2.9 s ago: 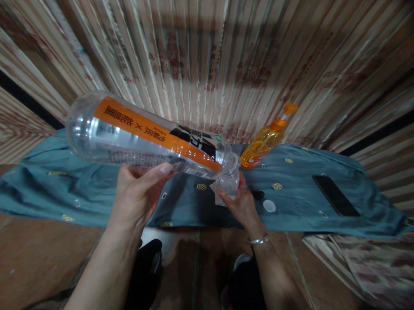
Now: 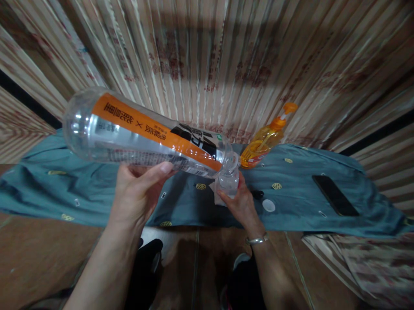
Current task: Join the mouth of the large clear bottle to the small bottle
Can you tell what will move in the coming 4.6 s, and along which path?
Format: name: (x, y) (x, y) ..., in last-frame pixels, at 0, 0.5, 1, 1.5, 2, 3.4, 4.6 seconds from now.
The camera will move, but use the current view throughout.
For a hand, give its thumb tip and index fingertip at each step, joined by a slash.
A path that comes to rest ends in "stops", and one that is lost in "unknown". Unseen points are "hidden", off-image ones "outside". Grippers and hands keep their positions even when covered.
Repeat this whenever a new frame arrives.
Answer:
left hand: (179, 162)/(163, 155) (179, 161)/(164, 154) (177, 162)/(164, 152) (178, 164)/(161, 133) (177, 165)/(157, 129) (178, 166)/(155, 126) (181, 167)/(155, 125)

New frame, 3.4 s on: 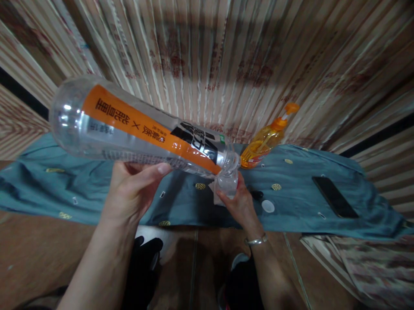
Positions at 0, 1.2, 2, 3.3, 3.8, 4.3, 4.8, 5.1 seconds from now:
large clear bottle with orange label: (140, 133) (140, 130) (142, 130) (147, 130) (149, 129) stops
left hand: (175, 166)/(152, 123) (179, 167)/(152, 123) (178, 170)/(158, 126) (183, 172)/(159, 124) (181, 171)/(159, 125) (184, 170)/(168, 159) (183, 170)/(162, 172) (185, 169)/(153, 178)

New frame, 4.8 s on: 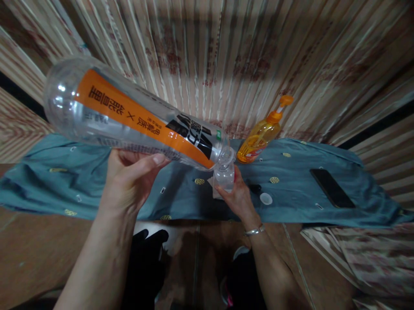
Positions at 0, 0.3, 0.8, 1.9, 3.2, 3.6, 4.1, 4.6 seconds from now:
left hand: (171, 158)/(151, 160) (172, 156)/(144, 166) (173, 158)/(145, 169) (169, 158)/(155, 155) (174, 153)/(158, 140) (174, 150)/(156, 140) (173, 151)/(157, 140) (173, 150)/(167, 143)

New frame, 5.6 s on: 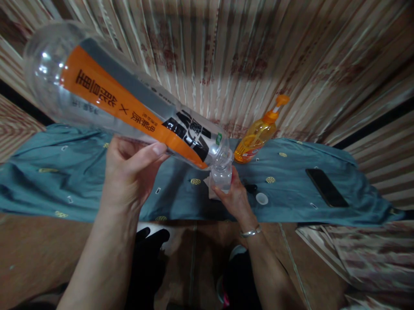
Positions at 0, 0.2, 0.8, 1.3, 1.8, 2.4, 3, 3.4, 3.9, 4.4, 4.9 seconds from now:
left hand: (174, 146)/(153, 150) (174, 147)/(152, 143) (174, 145)/(159, 141) (174, 143)/(154, 151) (172, 145)/(145, 162) (171, 145)/(141, 140) (167, 146)/(146, 131) (179, 148)/(157, 141) (183, 147)/(160, 145) stops

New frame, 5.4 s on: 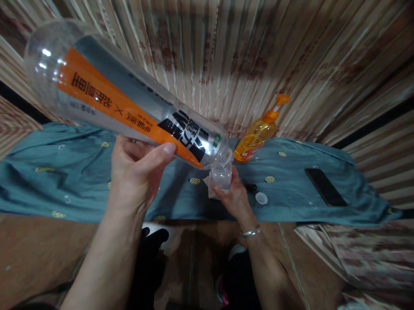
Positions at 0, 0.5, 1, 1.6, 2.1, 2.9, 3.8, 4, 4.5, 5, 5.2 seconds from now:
left hand: (189, 146)/(162, 143) (186, 146)/(158, 143) (191, 146)/(164, 141) (190, 146)/(159, 135) (189, 147)/(160, 139) (192, 147)/(162, 141) (192, 146)/(160, 140) (191, 146)/(161, 137) (192, 146)/(160, 137) (192, 147)/(159, 134) (191, 146)/(155, 131)

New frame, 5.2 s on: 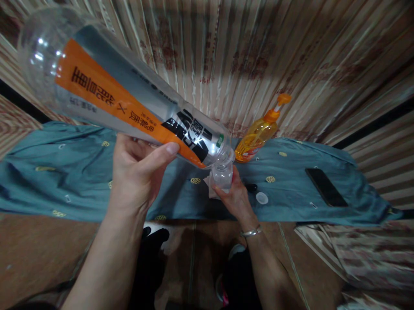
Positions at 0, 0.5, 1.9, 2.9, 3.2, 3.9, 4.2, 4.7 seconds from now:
left hand: (193, 146)/(156, 129) (195, 145)/(161, 134) (195, 146)/(164, 139) (197, 146)/(163, 135) (195, 147)/(158, 135) (191, 147)/(153, 148) (193, 146)/(154, 148) (192, 145)/(159, 140)

